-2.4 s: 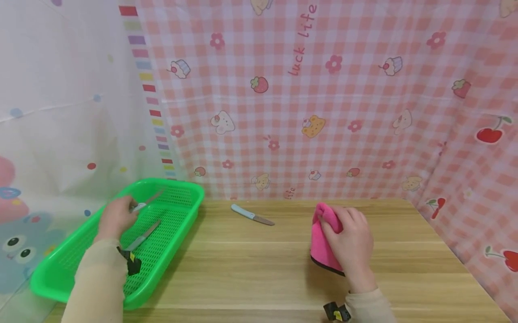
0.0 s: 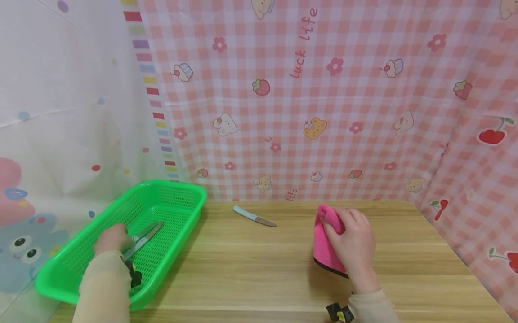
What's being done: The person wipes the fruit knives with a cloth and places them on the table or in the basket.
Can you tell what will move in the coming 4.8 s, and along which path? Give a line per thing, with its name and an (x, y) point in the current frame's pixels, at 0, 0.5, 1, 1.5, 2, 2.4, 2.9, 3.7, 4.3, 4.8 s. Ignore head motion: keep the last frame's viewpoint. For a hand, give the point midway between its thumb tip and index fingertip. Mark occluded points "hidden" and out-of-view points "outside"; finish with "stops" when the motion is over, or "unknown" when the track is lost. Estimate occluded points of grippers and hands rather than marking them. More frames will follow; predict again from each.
left hand: (134, 235) (142, 222) (160, 203) (186, 181) (222, 184) (245, 198) (252, 207) (252, 218) (248, 221) (247, 225)

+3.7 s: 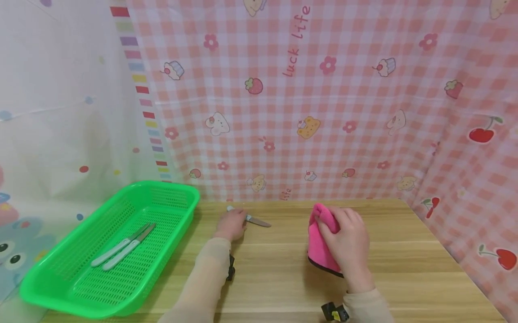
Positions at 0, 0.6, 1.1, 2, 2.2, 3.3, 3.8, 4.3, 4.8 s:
fruit knife with light blue handle: (248, 218) (247, 226) (248, 226) (258, 212) (258, 213) (279, 232) (281, 237) (281, 242) (277, 241)
pink cloth with black edge: (322, 240) (322, 241) (322, 240) (321, 240) (321, 241) (296, 249) (297, 247) (312, 240) (320, 238)
left hand: (246, 218) (242, 222) (241, 226) (256, 212) (258, 212) (277, 231) (275, 235) (275, 240) (272, 237)
right hand: (318, 212) (318, 212) (318, 212) (316, 213) (316, 213) (287, 225) (290, 223) (307, 215) (316, 210)

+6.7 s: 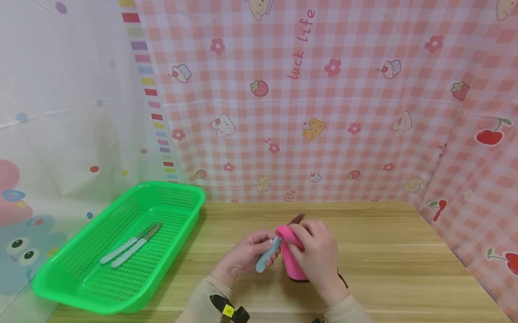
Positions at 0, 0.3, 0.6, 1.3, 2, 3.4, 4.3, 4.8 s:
pink cloth with black edge: (294, 254) (294, 254) (295, 253) (310, 244) (322, 239) (295, 255) (295, 254) (308, 247)
right hand: (285, 229) (286, 229) (286, 228) (303, 220) (317, 214) (284, 231) (287, 229) (300, 222)

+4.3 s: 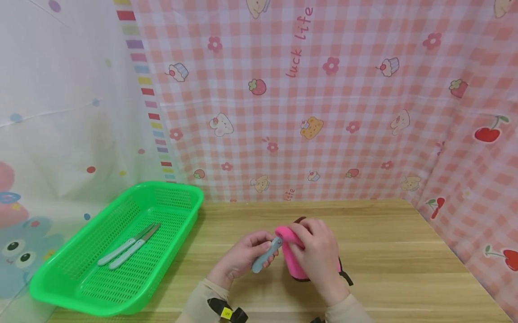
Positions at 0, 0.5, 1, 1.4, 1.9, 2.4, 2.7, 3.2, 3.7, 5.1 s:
fruit knife with light blue handle: (277, 242) (279, 244) (279, 245) (275, 243) (270, 239) (265, 230) (262, 225) (264, 223) (273, 230) (278, 234)
pink cloth with black edge: (295, 253) (307, 246) (318, 241) (324, 238) (324, 238) (324, 238) (322, 239) (309, 245) (294, 254) (313, 243)
left hand: (273, 240) (274, 242) (274, 243) (272, 240) (268, 237) (262, 231) (258, 226) (258, 224) (267, 228) (271, 232)
right hand: (286, 229) (299, 221) (311, 216) (318, 212) (319, 212) (318, 213) (315, 213) (300, 219) (285, 228) (308, 217)

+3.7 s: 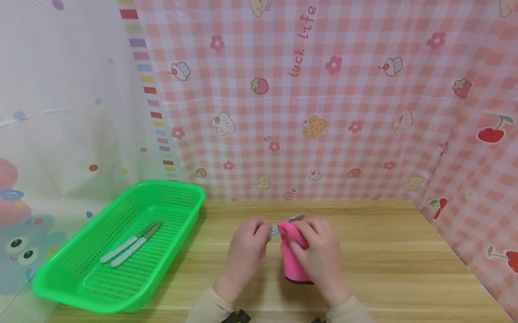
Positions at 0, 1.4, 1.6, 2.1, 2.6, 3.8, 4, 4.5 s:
pink cloth with black edge: (295, 254) (315, 243) (317, 242) (322, 240) (320, 241) (293, 256) (294, 256) (297, 253)
right hand: (287, 228) (309, 217) (313, 215) (319, 212) (317, 213) (284, 229) (285, 230) (289, 227)

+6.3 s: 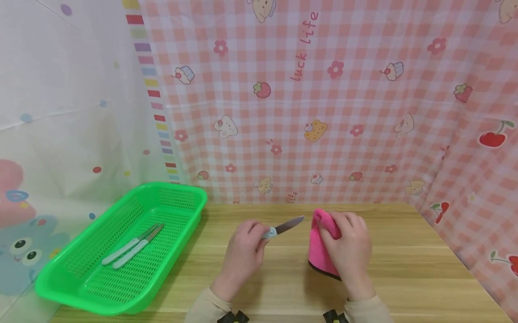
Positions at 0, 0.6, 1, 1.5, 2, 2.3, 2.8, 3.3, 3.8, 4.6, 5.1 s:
fruit knife with light blue handle: (273, 231) (271, 231) (273, 233) (279, 239) (281, 238) (281, 238) (281, 237) (276, 236) (248, 225) (178, 200) (161, 208)
pink cloth with black edge: (323, 244) (313, 249) (302, 254) (296, 258) (300, 254) (308, 250) (323, 245) (326, 244) (334, 251) (346, 258) (346, 258)
left hand: (267, 231) (265, 230) (267, 232) (275, 236) (275, 237) (274, 237) (275, 237) (268, 235) (241, 225) (177, 203) (162, 210)
right hand: (320, 216) (307, 221) (294, 228) (287, 231) (293, 228) (302, 224) (318, 217) (323, 215) (325, 223) (337, 230) (336, 230)

